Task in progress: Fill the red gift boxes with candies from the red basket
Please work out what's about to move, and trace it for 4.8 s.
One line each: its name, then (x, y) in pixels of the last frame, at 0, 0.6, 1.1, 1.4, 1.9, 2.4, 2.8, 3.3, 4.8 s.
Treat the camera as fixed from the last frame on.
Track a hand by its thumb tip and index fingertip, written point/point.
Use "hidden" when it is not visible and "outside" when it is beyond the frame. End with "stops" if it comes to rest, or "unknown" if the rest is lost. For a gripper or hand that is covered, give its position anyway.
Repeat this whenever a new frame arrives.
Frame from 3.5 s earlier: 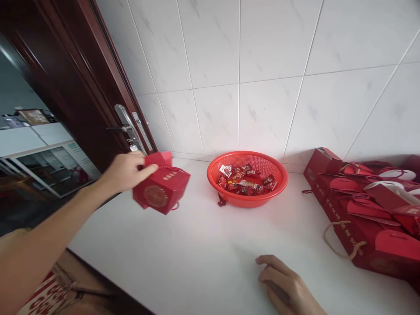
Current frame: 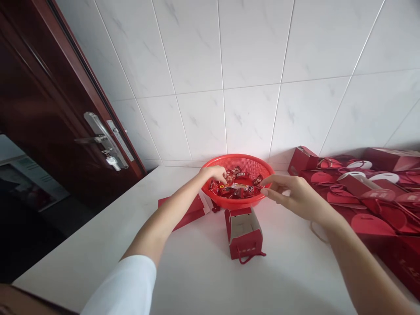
bunch of red and yellow wrapped candies: hidden (237, 173) (269, 168) (269, 170) (265, 175) (261, 174) (259, 174) (258, 174) (262, 175)
left hand: (225, 184)/(225, 182) (242, 180)/(232, 177) (247, 167)/(250, 174) (226, 200)/(230, 197) (228, 192)/(232, 186) (227, 175)/(232, 172) (228, 202)/(227, 197) (239, 178)/(241, 175) (241, 177)/(238, 173)
right hand: (261, 189)/(260, 192) (258, 180)/(257, 181) (263, 175)/(267, 170) (264, 175)/(267, 171) (261, 176)/(262, 172) (259, 176)/(259, 172) (258, 177)/(257, 172) (257, 175)/(256, 171) (262, 172)/(262, 171)

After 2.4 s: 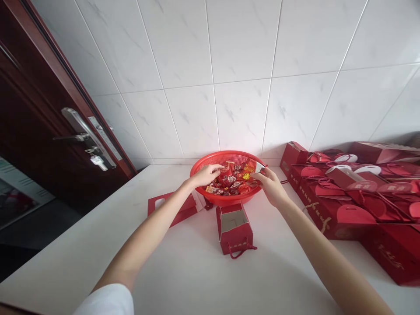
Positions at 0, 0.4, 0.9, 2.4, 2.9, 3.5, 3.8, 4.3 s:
orange and red wrapped candies: hidden hidden hidden hidden (229, 179) (230, 173) (233, 175) (228, 193)
left hand: (219, 172)/(225, 169) (221, 199)/(220, 194) (231, 175)/(233, 171) (233, 174)/(230, 170) (240, 171)/(237, 170) (227, 175)/(232, 169) (237, 180)/(234, 172) (227, 196)/(231, 188)

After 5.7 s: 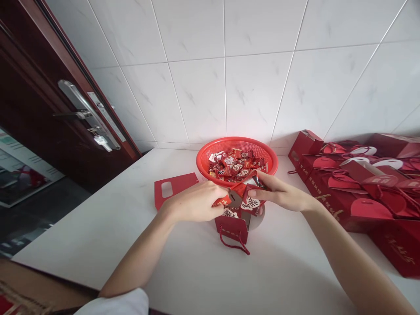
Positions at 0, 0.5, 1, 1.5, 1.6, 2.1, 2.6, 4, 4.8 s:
bunch of red and yellow wrapped candies: (248, 194) (249, 193) (249, 190) (244, 210) (243, 212) (242, 213) (239, 212) (240, 209) hidden
orange and red wrapped candies: (224, 204) (236, 216) (241, 216) hidden hidden hidden hidden hidden hidden
left hand: (219, 207)/(213, 206) (230, 219)/(230, 214) (235, 239)/(234, 195) (231, 240)/(235, 178) (230, 241)/(236, 178) (232, 241)/(238, 180) (231, 242)/(238, 180) (237, 222)/(239, 175) (241, 203)/(237, 189)
right hand: (247, 192)/(241, 187) (242, 198)/(257, 188) (243, 187)/(253, 186) (240, 205)/(242, 198) (238, 206)/(239, 195) (241, 203)/(241, 201) (244, 218)/(248, 220) (259, 218)/(268, 214) (254, 217)/(243, 211)

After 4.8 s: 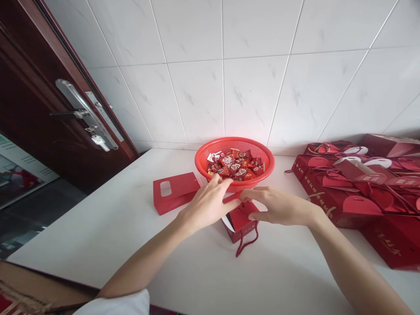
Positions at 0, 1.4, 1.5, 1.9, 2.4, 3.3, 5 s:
small red gift box with cord handles: (240, 220) (245, 220) (244, 221) (242, 225) (247, 221) (258, 216) hidden
left hand: (239, 200)/(235, 187) (253, 217)/(240, 188) (253, 217)/(239, 189) (247, 199)/(245, 185) (246, 201)/(257, 176) (257, 210)/(253, 193) (242, 206)/(249, 207)
right hand: (252, 214)/(242, 209) (261, 230)/(266, 232) (262, 229)/(268, 231) (273, 203)/(275, 207) (243, 195)/(248, 199) (256, 182)/(261, 188) unknown

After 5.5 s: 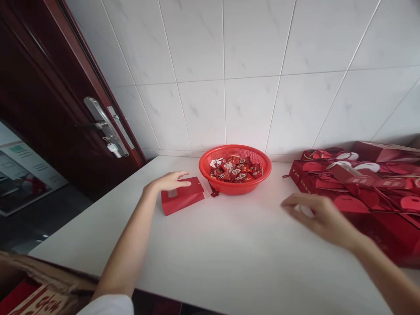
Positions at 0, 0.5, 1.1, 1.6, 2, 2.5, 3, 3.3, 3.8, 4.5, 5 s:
red gift box with window: (182, 196) (170, 206) (255, 202) (255, 213) (252, 214) stops
left hand: (191, 184)/(188, 174) (185, 198)/(191, 180) (266, 226)/(250, 170) (252, 198)/(257, 198) (254, 198)/(254, 184) (233, 163)/(235, 161) (224, 186)/(223, 179) (233, 172)/(227, 168) (226, 172)/(226, 173) (224, 176)/(229, 175) (237, 171)/(239, 169)
right hand: (286, 207)/(283, 211) (246, 236)/(245, 240) (275, 203)/(269, 204) (277, 199)/(270, 206) (270, 210)/(264, 201) (278, 200)/(266, 193) (247, 155)/(248, 160) (243, 162)/(243, 164) (242, 166)/(242, 167) (242, 167)/(242, 169) (242, 163)/(243, 162)

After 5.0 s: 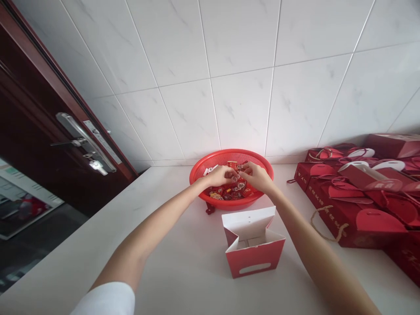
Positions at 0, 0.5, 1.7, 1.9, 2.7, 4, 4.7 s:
bunch of dark red and white wrapped candies: (241, 170) (251, 162) (250, 162) (251, 161) (256, 160) stops
left hand: (235, 182)/(237, 179) (235, 186)/(240, 183) (247, 169)/(244, 164) (253, 171)/(245, 160) (239, 191)/(238, 186) (230, 185)/(238, 181) (232, 170)/(239, 170)
right hand: (240, 172)/(241, 171) (247, 163)/(247, 168) (244, 161)/(248, 167) (244, 158)/(245, 165) (247, 159)/(253, 164) stops

